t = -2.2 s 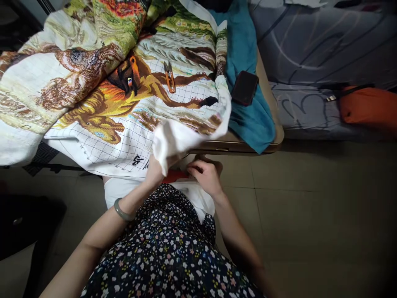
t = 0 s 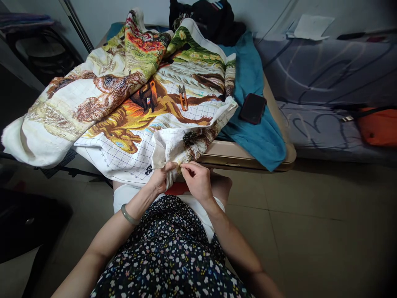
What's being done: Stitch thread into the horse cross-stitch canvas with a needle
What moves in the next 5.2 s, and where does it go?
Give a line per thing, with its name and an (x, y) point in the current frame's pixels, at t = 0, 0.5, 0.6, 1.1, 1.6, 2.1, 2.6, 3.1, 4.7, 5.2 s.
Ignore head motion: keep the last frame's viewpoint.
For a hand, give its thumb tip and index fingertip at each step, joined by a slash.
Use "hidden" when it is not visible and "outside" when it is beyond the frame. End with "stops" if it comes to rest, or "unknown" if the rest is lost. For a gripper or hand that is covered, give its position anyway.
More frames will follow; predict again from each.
needle with yellow thread: (179, 166) (179, 165) (179, 165) (179, 165) (178, 165) (178, 165) (178, 165) (178, 165) (182, 153) (205, 133)
right hand: (184, 167)/(178, 168) (184, 166)/(178, 168) (184, 167)/(178, 167) (183, 166)/(178, 168) (183, 167)/(177, 168) (182, 166)/(178, 168) (182, 166)/(177, 168) (182, 166)/(178, 168) (182, 153)/(180, 156) unknown

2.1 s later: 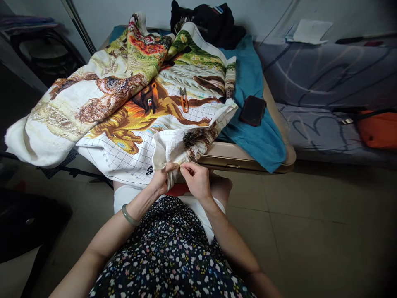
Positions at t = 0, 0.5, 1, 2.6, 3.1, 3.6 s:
needle with yellow thread: (179, 166) (179, 166) (179, 166) (182, 154) (206, 135) (244, 105)
left hand: (178, 164)/(177, 165) (178, 165)/(178, 163) (178, 164)/(177, 165) (180, 167)/(177, 156) (178, 162)/(178, 158) (178, 157)/(177, 152)
right hand: (183, 167)/(178, 169) (183, 167)/(178, 168) (182, 167)/(179, 169) (183, 154)/(181, 157) unknown

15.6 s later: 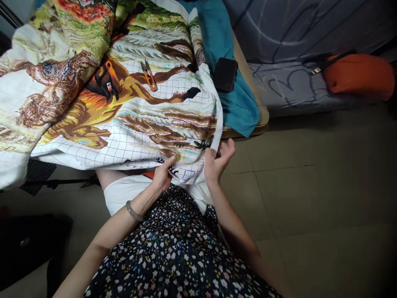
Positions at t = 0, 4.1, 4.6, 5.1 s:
needle with yellow thread: hidden (182, 164) (182, 164) (232, 156)
right hand: (211, 151)/(228, 140) (183, 164)/(182, 168) (184, 164)/(183, 167) (239, 153)/(238, 155)

